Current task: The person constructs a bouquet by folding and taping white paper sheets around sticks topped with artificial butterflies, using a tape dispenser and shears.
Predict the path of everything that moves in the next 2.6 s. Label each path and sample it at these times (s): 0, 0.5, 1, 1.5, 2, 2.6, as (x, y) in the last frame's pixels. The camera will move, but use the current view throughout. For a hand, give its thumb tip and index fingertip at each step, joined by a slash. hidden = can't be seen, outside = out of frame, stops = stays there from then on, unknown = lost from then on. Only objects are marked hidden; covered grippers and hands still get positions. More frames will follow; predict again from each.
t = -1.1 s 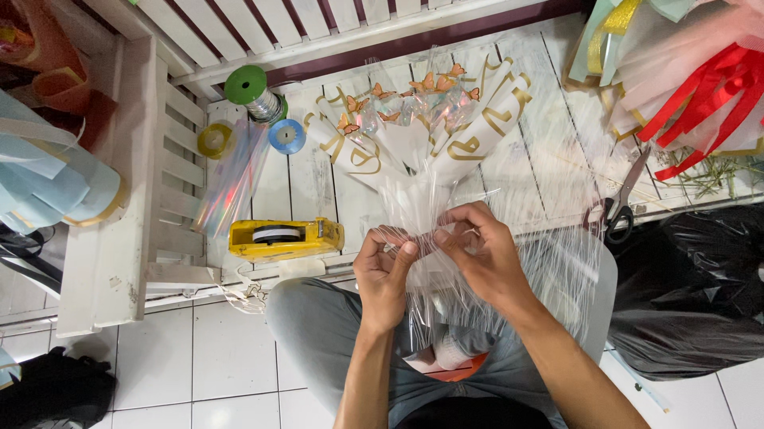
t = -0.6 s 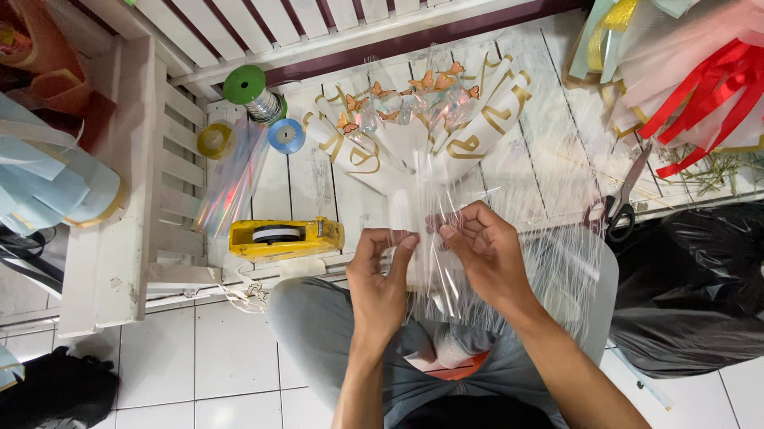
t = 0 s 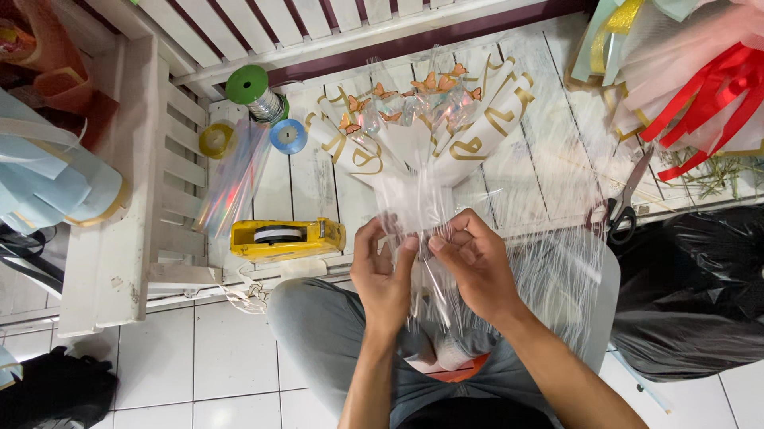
clear striped cellophane sheet: (424, 247) (405, 225) (411, 205) (410, 199) (407, 194) (404, 195)
left hand: (413, 239)/(394, 224) (392, 212)/(394, 212) (396, 201)/(385, 204) (398, 194)/(391, 196) (392, 191)/(390, 197) (390, 196)/(386, 198)
right hand: (437, 240)/(442, 244) (413, 212)/(418, 213) (422, 202)/(422, 199) (414, 194)/(418, 196) (414, 189)/(410, 181) (412, 184)/(406, 185)

